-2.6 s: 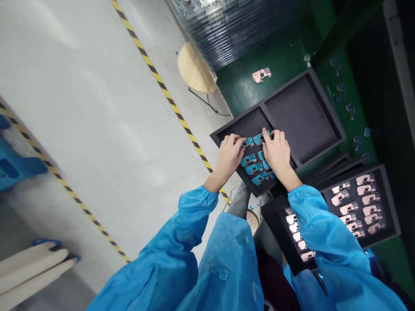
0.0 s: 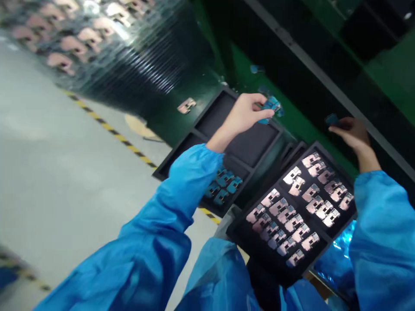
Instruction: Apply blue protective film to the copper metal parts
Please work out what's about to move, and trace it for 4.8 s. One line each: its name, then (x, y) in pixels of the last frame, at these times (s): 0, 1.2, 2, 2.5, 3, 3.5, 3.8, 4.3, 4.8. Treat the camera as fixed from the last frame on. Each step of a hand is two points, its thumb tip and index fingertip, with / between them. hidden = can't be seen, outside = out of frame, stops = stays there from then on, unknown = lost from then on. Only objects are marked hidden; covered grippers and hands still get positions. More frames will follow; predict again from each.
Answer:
blue-filmed metal part: (270, 108) (185, 164) hidden hidden hidden hidden hidden hidden hidden
blue-filmed metal part: (333, 121) (194, 156) hidden hidden hidden hidden hidden hidden hidden
left hand: (270, 117)/(268, 114) (183, 171)/(186, 169) (180, 162)/(188, 154) (183, 160)/(190, 150) (195, 166)/(183, 147) (202, 161)/(188, 148) (201, 160)/(190, 144) (203, 163)/(195, 148) (190, 172)/(180, 160)
right hand: (326, 129)/(329, 126) (200, 154)/(198, 157) (194, 147)/(187, 148) (201, 150)/(188, 148) (207, 155)/(195, 150) (212, 153)/(201, 145) (201, 154)/(191, 143) (204, 159)/(194, 147) (198, 167)/(188, 152)

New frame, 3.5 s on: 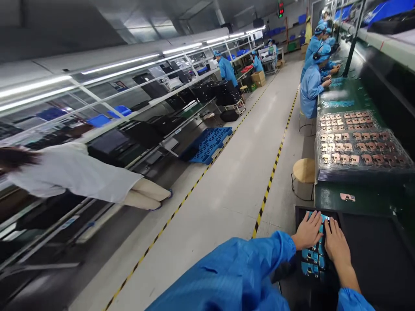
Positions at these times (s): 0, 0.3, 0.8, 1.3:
left hand: (323, 236)/(323, 219) (321, 232)/(324, 217) (320, 235)/(323, 221) (309, 231)/(309, 217)
right hand: (329, 236)/(325, 221) (326, 230)/(325, 216) (323, 234)/(323, 219) (315, 234)/(318, 219)

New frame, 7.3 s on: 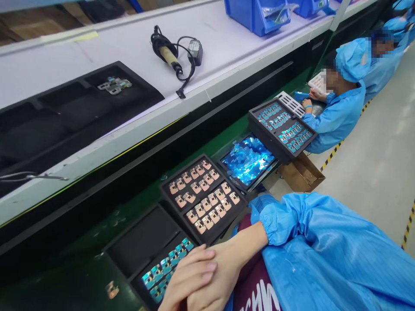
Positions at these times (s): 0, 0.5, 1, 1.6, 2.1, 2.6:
blue-filmed metal part: hidden hidden hidden (198, 157) (200, 152) (197, 147)

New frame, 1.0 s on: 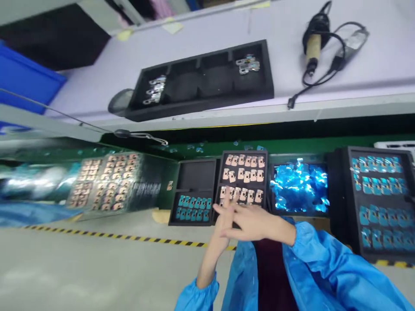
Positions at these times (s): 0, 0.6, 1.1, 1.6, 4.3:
small bunch of blue-filmed metal parts: hidden (249, 148) hidden hidden (204, 236)
blue-filmed metal part: hidden (261, 149) (265, 146) (266, 149) (269, 215)
left hand: (235, 205)/(242, 194) (244, 145)/(247, 144) (251, 141)/(249, 140) (245, 139)/(244, 137) (205, 227)/(206, 225)
right hand: (218, 241)/(213, 213) (263, 150)/(264, 145) (266, 149)/(268, 148) (263, 152)/(270, 151) (264, 211)/(266, 210)

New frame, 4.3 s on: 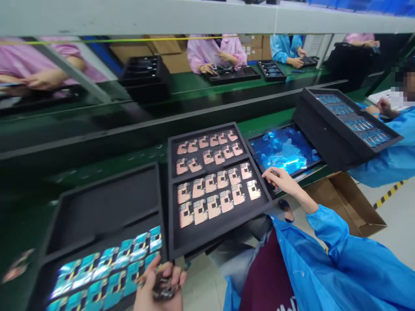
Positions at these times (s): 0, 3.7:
black foam tray full of copper parts: (214, 183) (98, 276)
left hand: (162, 262)/(163, 261) outside
right hand: (263, 173)/(265, 179) (188, 246)/(184, 206)

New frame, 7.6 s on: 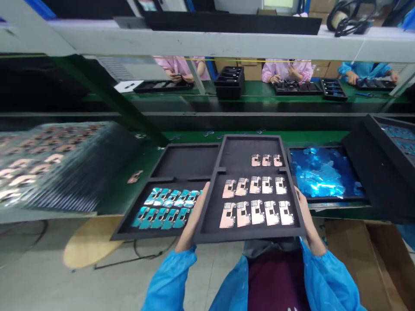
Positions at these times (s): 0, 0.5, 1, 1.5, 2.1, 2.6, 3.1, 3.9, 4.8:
small bunch of blue-filmed metal parts: hidden (194, 192) (181, 160) (201, 163) (201, 163) (189, 164) (197, 165) hidden hidden
blue-filmed metal part: hidden (319, 189) (230, 143) (206, 150) (207, 150) (200, 164) (207, 170) (200, 179) hidden
left hand: (211, 189)/(216, 182) (192, 183)/(200, 181) (186, 161)/(186, 154) (196, 164)/(199, 155) (200, 168)/(198, 165) (189, 165)/(186, 163) (197, 167)/(195, 165) unknown
right hand: (291, 187)/(286, 183) (309, 183)/(306, 183) (198, 138)/(211, 148) (207, 152)/(202, 151) (207, 153)/(203, 149) (201, 154)/(199, 151) (206, 165)/(202, 168) (281, 131)/(275, 127) (279, 141)/(280, 138)

